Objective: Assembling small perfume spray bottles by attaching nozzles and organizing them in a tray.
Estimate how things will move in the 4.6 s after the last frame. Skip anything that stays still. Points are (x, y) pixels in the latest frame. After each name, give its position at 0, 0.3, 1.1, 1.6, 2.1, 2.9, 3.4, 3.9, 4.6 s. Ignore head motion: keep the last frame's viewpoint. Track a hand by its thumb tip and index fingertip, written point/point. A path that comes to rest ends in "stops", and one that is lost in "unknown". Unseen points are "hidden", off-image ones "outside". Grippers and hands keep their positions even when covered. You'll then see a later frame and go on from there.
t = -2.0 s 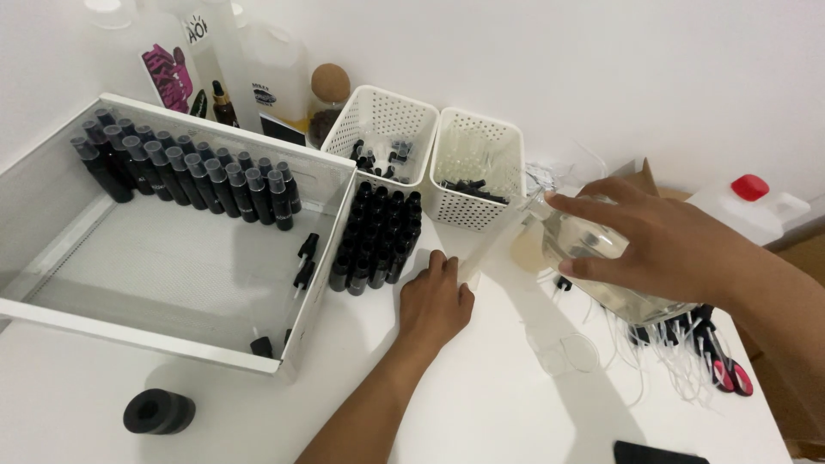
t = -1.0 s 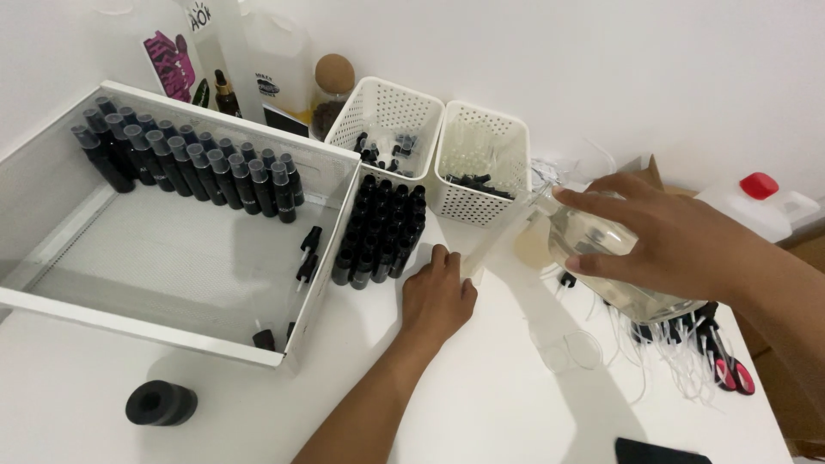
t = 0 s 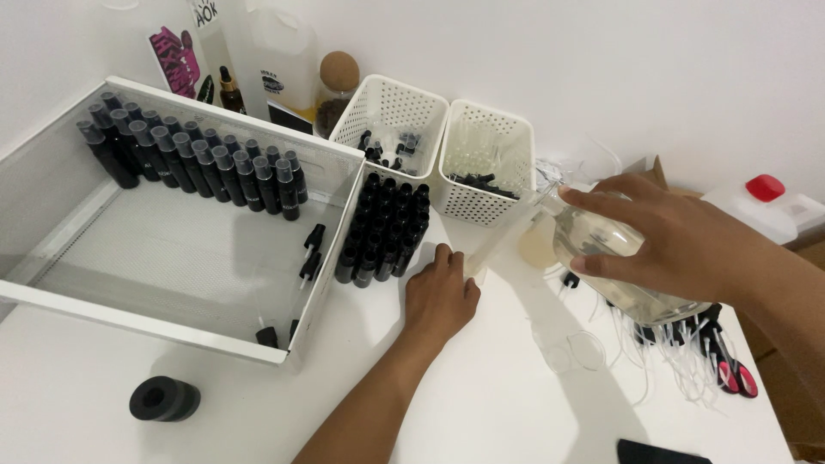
clear glass bottle: (619, 259) (618, 259) (617, 260) (602, 264) (565, 258) (525, 249) (528, 236) stops
plastic squeeze wash bottle: (539, 242) (539, 242) (539, 242) (539, 242) (539, 242) (539, 242) (539, 242) (584, 220) (676, 258)
right hand: (583, 269)/(563, 191) (584, 270)/(564, 191) (582, 269)/(563, 192) (577, 273)/(568, 197) (549, 273)/(573, 206) (520, 266)/(562, 216) (517, 261)/(562, 210) (576, 239)/(618, 210) (649, 283)/(683, 242)

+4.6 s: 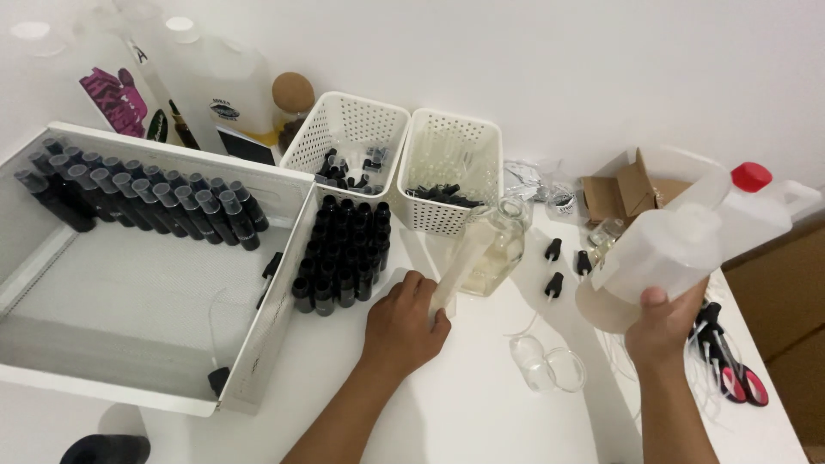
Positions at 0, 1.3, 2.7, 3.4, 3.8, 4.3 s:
plastic squeeze wash bottle: (648, 267) (586, 291) (605, 290) (600, 293) stops
right hand: (627, 293)/(664, 244) (576, 313)/(596, 262) (596, 312)/(619, 261) (592, 313)/(614, 263) stops

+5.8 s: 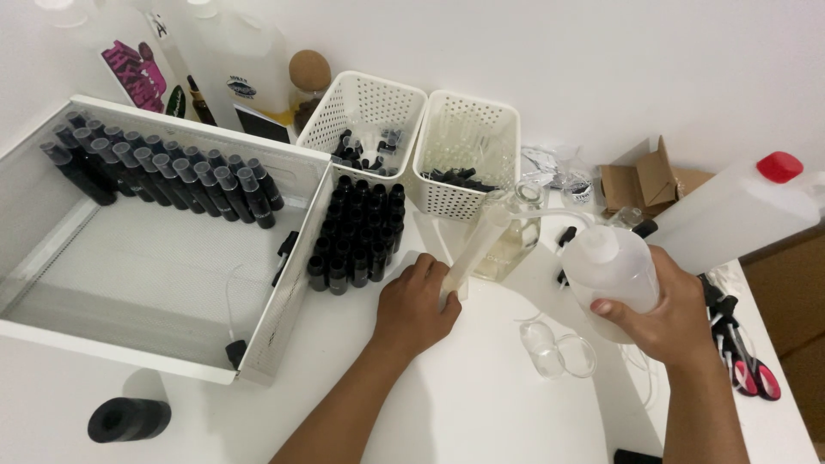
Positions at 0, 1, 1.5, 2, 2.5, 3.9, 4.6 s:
plastic squeeze wash bottle: (610, 280) (565, 227) (542, 225) stops
plastic graduated cylinder: (473, 251) (469, 254) (469, 254) (469, 254) (489, 259) (514, 261) (508, 256)
small glass beaker: (557, 352) (557, 352) (557, 352) (479, 281) (450, 255) (464, 260) (463, 260)
left hand: (451, 297)/(443, 279) (437, 263)/(439, 257) (436, 278)/(431, 293) (473, 312)/(457, 264) (442, 281)/(416, 235) (466, 283)/(443, 242) (463, 282)/(442, 241)
right hand: (598, 301)/(621, 255) (538, 250)/(573, 199) (568, 383)/(568, 316) (501, 290)/(528, 224) (514, 236)/(521, 207) (510, 265)/(501, 234) (500, 255)/(494, 230)

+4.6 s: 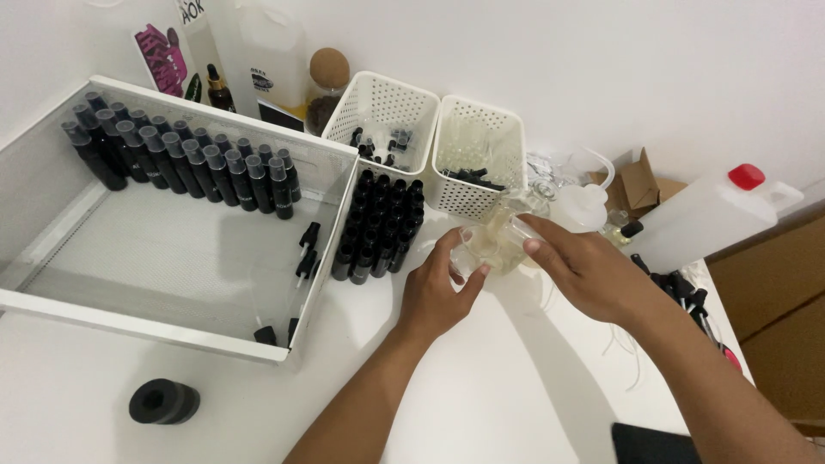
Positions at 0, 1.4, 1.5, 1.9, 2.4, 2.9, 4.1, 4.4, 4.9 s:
plastic graduated cylinder: (539, 241) (542, 239) (542, 239) (542, 239) (541, 238) (540, 238) (538, 238) (537, 238) (516, 248)
right hand: (530, 241)/(517, 221) (533, 239)/(523, 220) (532, 239)/(523, 220) (532, 238)/(523, 218) (531, 238)/(523, 219) (532, 237)/(524, 219) (533, 237)/(520, 219) (532, 237)/(521, 222) (511, 249)/(512, 237)

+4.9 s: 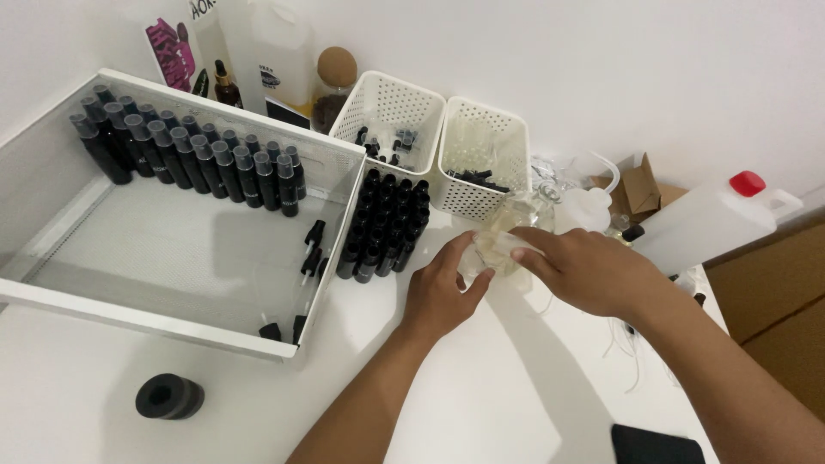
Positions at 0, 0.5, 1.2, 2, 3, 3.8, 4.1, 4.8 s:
plastic graduated cylinder: (523, 250) (512, 258) (526, 263) (501, 247) stops
small glass beaker: (478, 256) (481, 258) (471, 257) (489, 268) (549, 297) (554, 301) stops
small black perfume bottle: (366, 263) (366, 263) (366, 263) (366, 263) (368, 256) (420, 302) (417, 303) (450, 285)
left hand: (487, 275)/(473, 235) (484, 273)/(483, 237) (489, 281)/(463, 232) (504, 290)/(480, 242) (363, 289)/(368, 258) (423, 312)/(423, 310) (422, 316)/(411, 284) (456, 299)/(459, 269)
right hand: (519, 251)/(519, 239) (519, 265)/(522, 254) (543, 244)/(540, 226) (523, 287)/(539, 247) (540, 315)/(552, 280) (545, 320)/(556, 283) stops

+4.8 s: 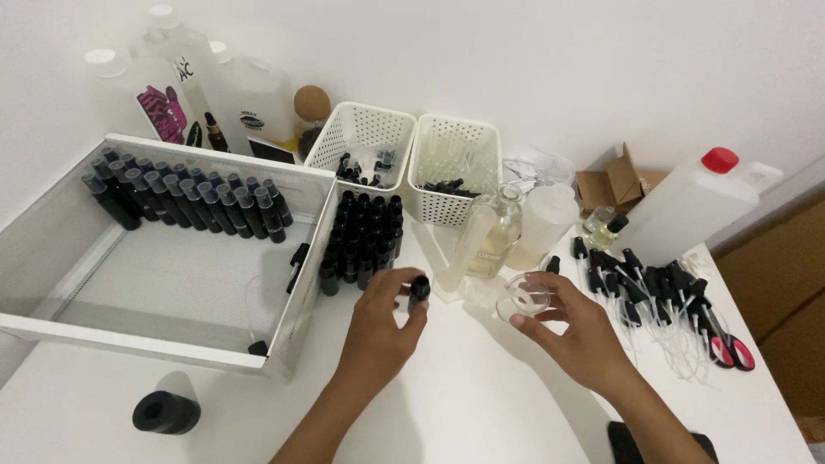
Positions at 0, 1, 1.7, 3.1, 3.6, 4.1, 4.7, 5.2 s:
small glass beaker: (525, 299) (573, 195) (471, 140) (452, 150) (450, 150) (445, 149) stops
small black perfume bottle: (419, 293) (416, 175) (425, 181) (423, 185) stops
left hand: (421, 305)/(423, 276) (417, 184)/(418, 154) (427, 194)/(428, 165) stops
right hand: (515, 320)/(523, 284) (571, 219)/(589, 167) (482, 163)/(472, 118) (464, 165)/(452, 123) (463, 166)/(451, 122) (458, 164)/(445, 120) (458, 165)/(440, 122) (456, 163)/(436, 122)

